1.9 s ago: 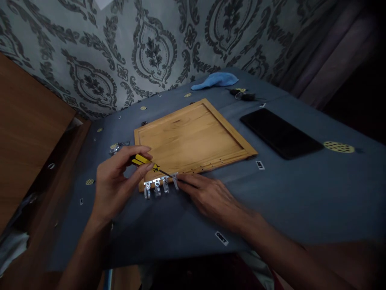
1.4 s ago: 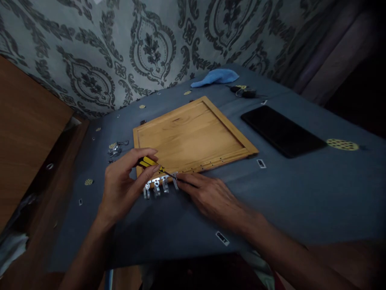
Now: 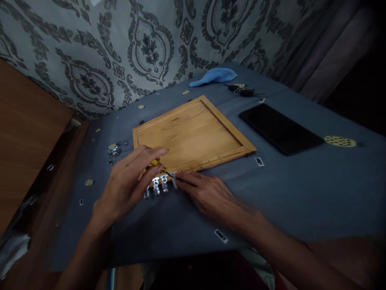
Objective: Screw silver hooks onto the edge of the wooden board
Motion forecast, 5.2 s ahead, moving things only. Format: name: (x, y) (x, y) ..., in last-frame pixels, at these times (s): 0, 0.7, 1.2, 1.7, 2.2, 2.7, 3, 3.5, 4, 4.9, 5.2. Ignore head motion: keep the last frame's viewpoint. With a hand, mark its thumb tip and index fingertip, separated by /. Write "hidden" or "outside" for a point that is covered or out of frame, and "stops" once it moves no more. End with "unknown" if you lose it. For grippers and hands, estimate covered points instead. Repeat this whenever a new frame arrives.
left hand: (158, 165)/(169, 153) (163, 165)/(169, 149) (165, 165)/(165, 147) (160, 168)/(167, 155) (165, 168)/(171, 152) (164, 168)/(168, 151) (163, 169)/(167, 148) (167, 169)/(168, 151) (162, 169)/(167, 152) (164, 168)/(155, 152) (166, 174)/(160, 157)

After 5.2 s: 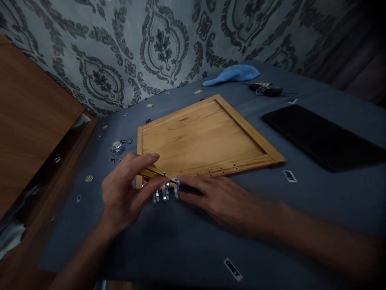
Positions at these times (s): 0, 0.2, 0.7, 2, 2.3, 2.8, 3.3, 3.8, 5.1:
left hand: (166, 178)/(158, 156) (164, 174)/(159, 150) (161, 170)/(155, 149) (162, 181)/(161, 163) (165, 181)/(160, 167) (170, 178)/(156, 171) (160, 177)/(164, 151) (164, 175)/(160, 150) (160, 171)/(162, 147)

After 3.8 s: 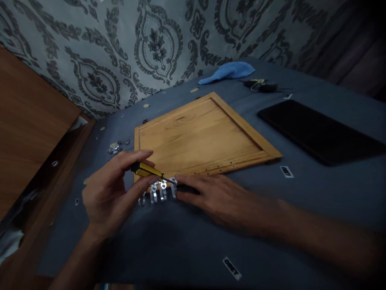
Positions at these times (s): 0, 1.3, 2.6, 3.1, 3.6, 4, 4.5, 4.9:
left hand: (158, 175)/(152, 150) (154, 171)/(154, 147) (156, 169)/(156, 145) (153, 170)/(153, 146) (158, 172)/(154, 147) (157, 168)/(157, 143) (157, 169)/(168, 142) (158, 167)/(157, 148)

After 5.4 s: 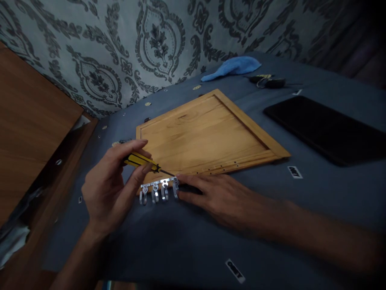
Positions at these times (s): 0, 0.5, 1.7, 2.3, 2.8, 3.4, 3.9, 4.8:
yellow and black screwdriver: (148, 164) (153, 168) (153, 170) (154, 168) (150, 167) (153, 168) (140, 166) (148, 171)
left hand: (149, 163)/(148, 138) (156, 169)/(153, 146) (162, 173)/(150, 159) (150, 168)/(162, 154) (149, 165)/(150, 161) (147, 169)/(154, 159) (131, 163)/(134, 159) (143, 170)/(147, 167)

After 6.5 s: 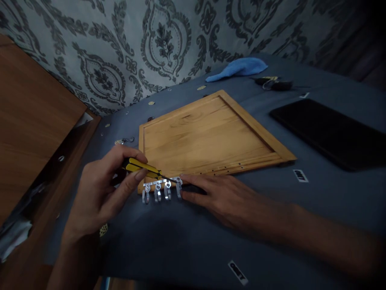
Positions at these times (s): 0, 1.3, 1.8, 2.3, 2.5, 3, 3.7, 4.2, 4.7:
yellow and black screwdriver: (149, 170) (162, 173) (161, 171) (146, 169) (144, 165) (141, 165) (134, 171) (138, 170) (138, 170)
left hand: (143, 168)/(146, 163) (158, 172)/(159, 172) (160, 170)/(160, 168) (142, 163)/(141, 160) (138, 161)/(138, 160) (138, 163)/(139, 161) (135, 167)/(135, 170) (139, 167)/(138, 168) (138, 168)/(139, 169)
right hand: (205, 197)/(178, 196) (199, 197)/(177, 195) (197, 197)/(177, 195) (203, 198)/(178, 195) (206, 197)/(179, 196) (207, 197)/(178, 195) (185, 190)/(166, 187) (186, 192)/(171, 188) (186, 226)/(166, 213)

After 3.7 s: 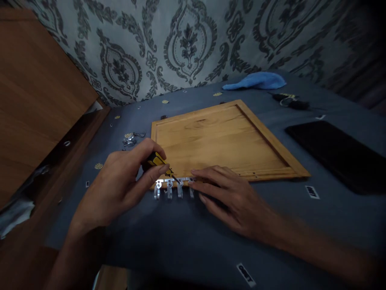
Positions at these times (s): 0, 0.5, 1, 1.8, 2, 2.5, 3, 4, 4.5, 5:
yellow and black screwdriver: (164, 166) (167, 166) (167, 166) (171, 166) (176, 168) (176, 167) (174, 165) (171, 165) (170, 168) (165, 162)
left hand: (166, 163)/(164, 165) (169, 163)/(167, 164) (168, 164)/(168, 165) (168, 166)/(173, 163) (177, 169)/(180, 164) (181, 167)/(178, 164) (177, 166)/(176, 161) (167, 163)/(172, 154) (161, 165)/(171, 158) (155, 162)/(164, 155)
right hand: (203, 191)/(184, 186) (205, 194)/(190, 187) (203, 226)/(179, 211) (195, 220)/(182, 214) (198, 221)/(180, 211) (199, 222)/(180, 212) (199, 221)/(182, 212) (198, 222)/(182, 213) (199, 222)/(182, 214) (198, 222)/(185, 216)

